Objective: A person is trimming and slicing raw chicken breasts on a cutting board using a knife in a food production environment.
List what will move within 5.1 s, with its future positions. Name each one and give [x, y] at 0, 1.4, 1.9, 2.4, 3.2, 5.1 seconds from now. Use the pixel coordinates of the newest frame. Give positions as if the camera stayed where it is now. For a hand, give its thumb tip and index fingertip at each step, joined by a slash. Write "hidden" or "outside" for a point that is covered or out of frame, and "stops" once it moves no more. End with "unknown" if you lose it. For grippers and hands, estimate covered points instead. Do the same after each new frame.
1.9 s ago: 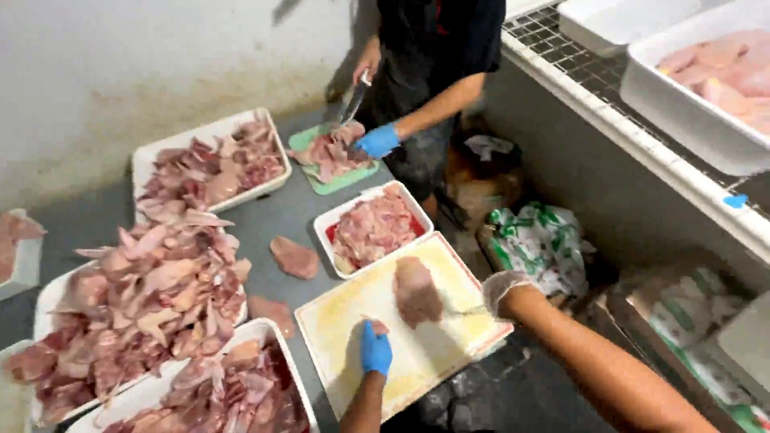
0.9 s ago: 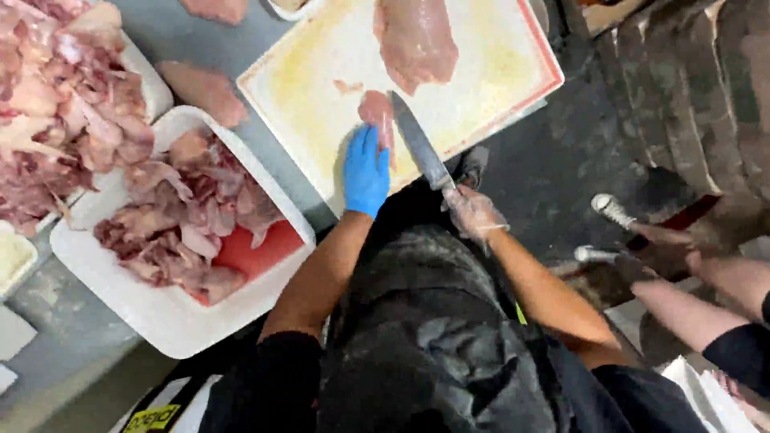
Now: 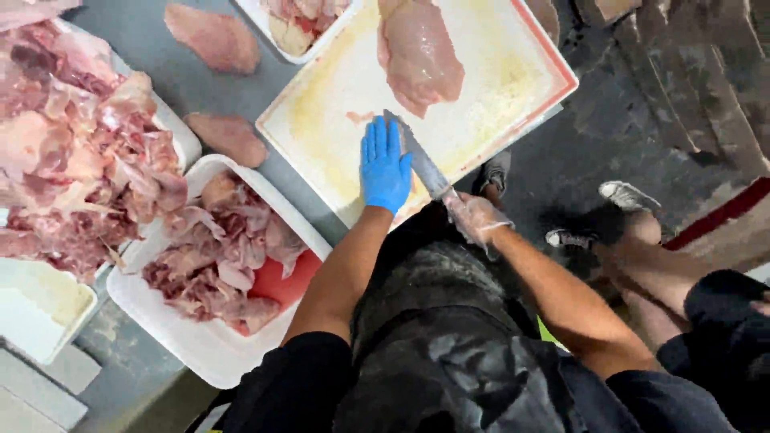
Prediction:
large kitchen knife: [423, 166] [456, 230] [442, 197] [428, 214] [515, 144] [359, 206]
small chicken fillet: [391, 138] [400, 146] [393, 146] [397, 145] [445, 114] [429, 69]
broad chicken breast: [213, 38] [213, 38] [213, 38] [213, 38] [213, 38] [383, 141]
left hand: [410, 153]/[394, 121] [384, 123]/[384, 111] [388, 163]/[391, 149] [387, 150]/[386, 136] [442, 113]/[439, 92] [389, 135]/[372, 117]
right hand: [445, 201]/[442, 208] [491, 262]/[504, 263] [468, 240]/[469, 243] [456, 253]/[455, 253] [535, 187]/[536, 191] [465, 256]/[472, 233]

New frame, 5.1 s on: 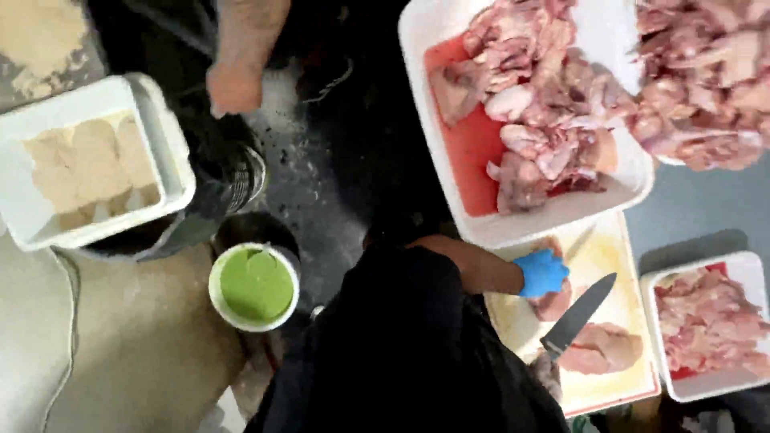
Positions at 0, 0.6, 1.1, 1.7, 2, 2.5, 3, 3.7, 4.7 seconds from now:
large kitchen knife: [575, 319] [511, 349] [503, 342] [514, 343] [512, 332] [500, 312] [503, 312] [483, 310] [478, 339]
broad chicken breast: [551, 292] [544, 302] [535, 306] [530, 301] [530, 304] [532, 306] [535, 305] [530, 306] [549, 327]
left hand: [541, 285]/[564, 283] [511, 301]/[551, 297] [509, 308]/[537, 316] [503, 308]/[531, 319] [506, 310]/[532, 321] [504, 310]/[533, 323] [507, 313]/[538, 323] [507, 314]/[537, 323] [576, 338]/[571, 341]
right hand: [516, 393]/[525, 397] [476, 362]/[460, 358] [468, 357]/[455, 344] [493, 354]/[466, 353] [493, 343]/[468, 340] [485, 326]/[462, 318] [500, 330]/[476, 315] [468, 333]/[439, 326] [452, 350]/[425, 340]

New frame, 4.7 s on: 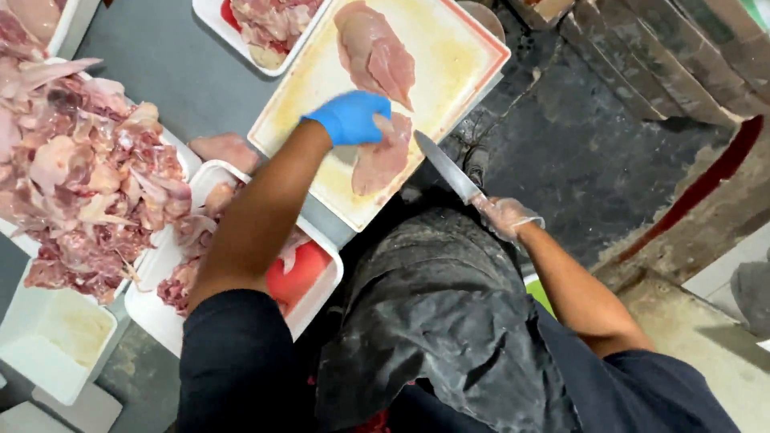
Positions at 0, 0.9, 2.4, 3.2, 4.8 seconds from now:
large kitchen knife: [451, 172] [436, 145] [416, 168] [413, 177] [475, 193]
broad chicken breast: [380, 159] [389, 143] [389, 146] [394, 142] [399, 152]
left hand: [373, 130]/[382, 125] [410, 164]/[404, 131] [409, 165]/[408, 132] [407, 172]/[410, 142] [411, 135]/[413, 115]
right hand: [473, 199]/[481, 222] [456, 168]/[466, 196] [432, 173]/[448, 197] [428, 181]/[445, 203] [496, 219]/[510, 224]

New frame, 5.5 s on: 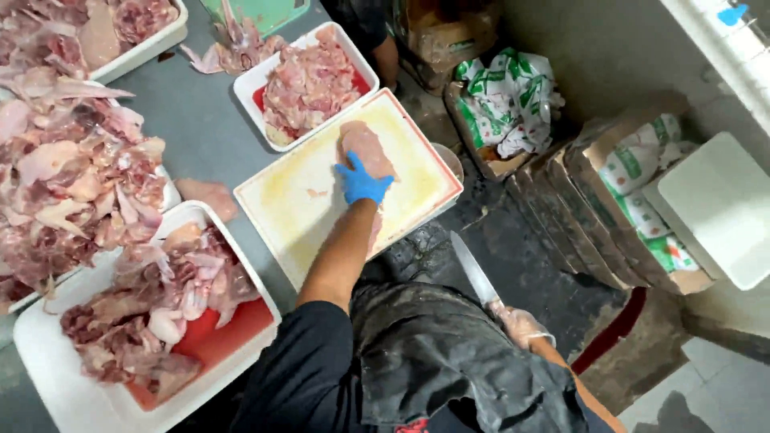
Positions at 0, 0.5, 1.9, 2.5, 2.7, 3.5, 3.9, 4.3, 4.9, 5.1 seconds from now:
large kitchen knife: [476, 274] [511, 298] [458, 288] [408, 264] [402, 255] [394, 235] [390, 230] [382, 238] [377, 248] [380, 247]
stack of chicken fillets: [366, 152] [360, 131] [352, 150] stops
broad chicken breast: [371, 231] [371, 231] [368, 223] [366, 226] [369, 224] [366, 224] [368, 226] [365, 220] [361, 217] [368, 216]
left hand: [391, 174]/[349, 149] [375, 143]/[338, 121] [358, 244]/[354, 214] [352, 257]/[351, 240] [374, 245]/[379, 219] [375, 250]/[383, 222] [375, 250]/[385, 225] [376, 247]/[388, 224] stops
right hand: [490, 302]/[495, 320] [540, 327]/[526, 319] [465, 324]/[458, 323] [407, 302]/[403, 321] [401, 289]/[396, 309] [404, 267]/[391, 284] [393, 253]/[389, 275] [386, 254]/[384, 278] stops

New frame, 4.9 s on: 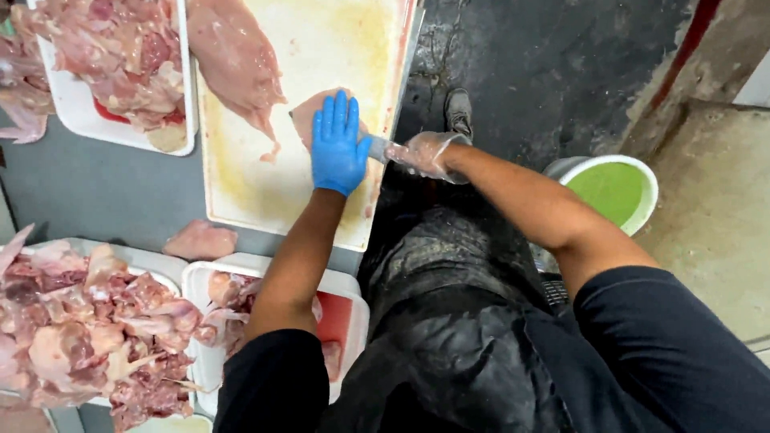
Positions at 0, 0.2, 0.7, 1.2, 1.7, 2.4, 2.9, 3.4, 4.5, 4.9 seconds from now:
large kitchen knife: [374, 147] [376, 142] [389, 154] [389, 162] [383, 168] [392, 194] [407, 220] [420, 186] [322, 181] [382, 209]
broad chicken breast: [328, 125] [334, 119] [342, 126] [341, 125] [337, 122] [340, 127] [333, 110] [328, 142] [322, 156] [326, 163]
left hand: [371, 134]/[358, 99] [370, 138]/[354, 104] [368, 147]/[350, 115] [370, 145]/[351, 114] [370, 143]/[349, 112] [373, 145]/[346, 110] [363, 119]/[336, 106] [281, 126]/[277, 117] [282, 147]/[260, 141] [258, 168]/[240, 164]
right hand: [391, 151]/[415, 169] [393, 148]/[416, 166] [417, 156]/[438, 179] [409, 166]/[430, 184] [402, 176]/[425, 196] [410, 200]/[441, 223] [447, 253]/[475, 248] [449, 219]/[464, 223] [357, 217]/[378, 216] [403, 218]/[419, 207]

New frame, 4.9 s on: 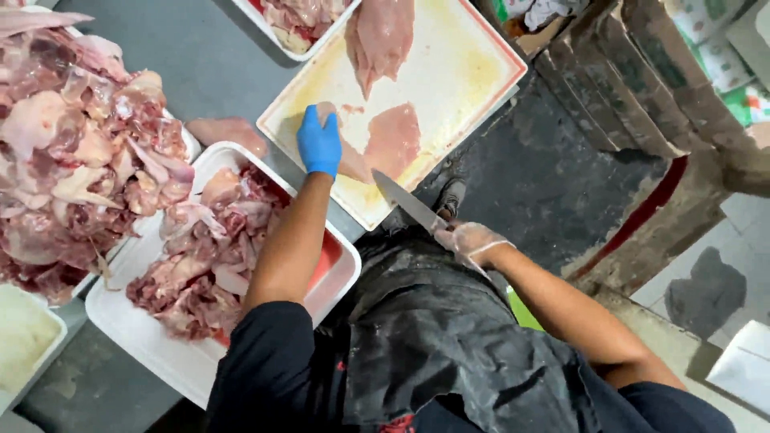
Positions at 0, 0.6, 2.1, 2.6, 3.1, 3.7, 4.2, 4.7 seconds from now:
large kitchen knife: [409, 204] [410, 219] [509, 38] [576, 47] [537, 33] [559, 72] [508, 115] [490, 140]
stack of chicken fillets: [383, 34] [383, 34] [383, 34] [383, 15] [381, 20] [379, 41] stops
broad chicken breast: [392, 141] [392, 141] [390, 52] [386, 20] [382, 24] [383, 45] stops
tapered chicken breast: [229, 132] [229, 132] [229, 132] [229, 132] [229, 132] [217, 131] [282, 116] [358, 139]
thin chicken slice: [343, 150] [284, 94] hidden hidden hidden hidden hidden hidden
left hand: [333, 113]/[316, 102] [295, 97]/[286, 92] [382, 46]/[377, 30] [399, 38]/[380, 9] [397, 39]/outside [254, 137]/[231, 124] [276, 97]/[290, 112] [364, 136]/[351, 111]
right hand: [427, 217]/[435, 221] [436, 247]/[451, 247] [550, 70]/[556, 77] [608, 81]/[618, 94] [577, 66]/[587, 75] [588, 96]/[603, 92] [544, 131]/[528, 140] [524, 168]/[505, 179]

